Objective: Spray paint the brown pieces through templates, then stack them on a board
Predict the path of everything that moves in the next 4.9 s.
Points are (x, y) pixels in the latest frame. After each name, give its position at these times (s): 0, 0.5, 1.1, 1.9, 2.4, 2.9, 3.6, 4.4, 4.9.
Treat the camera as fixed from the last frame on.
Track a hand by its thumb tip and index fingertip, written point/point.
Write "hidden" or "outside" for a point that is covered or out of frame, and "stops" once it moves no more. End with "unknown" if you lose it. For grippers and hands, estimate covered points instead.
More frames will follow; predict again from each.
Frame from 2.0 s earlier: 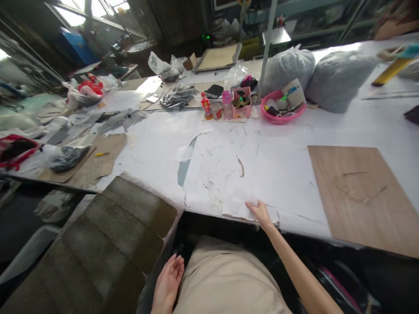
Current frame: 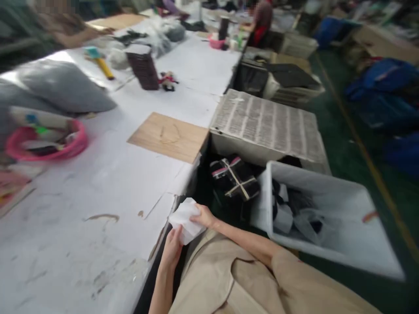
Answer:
white template sheet: (189, 220) (233, 230) (289, 219) hidden hidden hidden hidden (323, 237) (355, 252)
white template sheet: (185, 220) (243, 229) (299, 215) (318, 214) (332, 214) (319, 231) (307, 232) (306, 226) (305, 222)
brown fabric piece: hidden hidden hidden hidden hidden hidden (289, 226) (296, 223) (301, 221)
left hand: (183, 225)/(187, 220) (238, 231)/(231, 227) (285, 237)/(276, 238) (280, 240)/(274, 246) (297, 232)/(286, 229) (300, 231)/(292, 230) (292, 230)/(285, 232) unknown
right hand: (187, 220)/(189, 213) (235, 227)/(237, 225) (287, 220)/(286, 218) unknown

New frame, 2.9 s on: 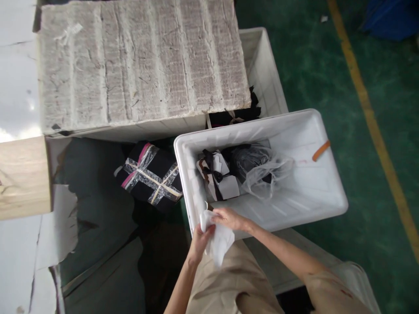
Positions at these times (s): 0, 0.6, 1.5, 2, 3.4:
white template sheet: hidden hidden (253, 208) (258, 253) (250, 204)
white template sheet: (219, 237) (217, 232) (202, 234) (191, 236) hidden
brown fabric piece: hidden (217, 211) (211, 217) (206, 223) (229, 183)
right hand: (211, 221)/(215, 223) (238, 184)/(241, 184) (252, 193)/(256, 198) (221, 223)/(227, 220) (231, 187)/(233, 185)

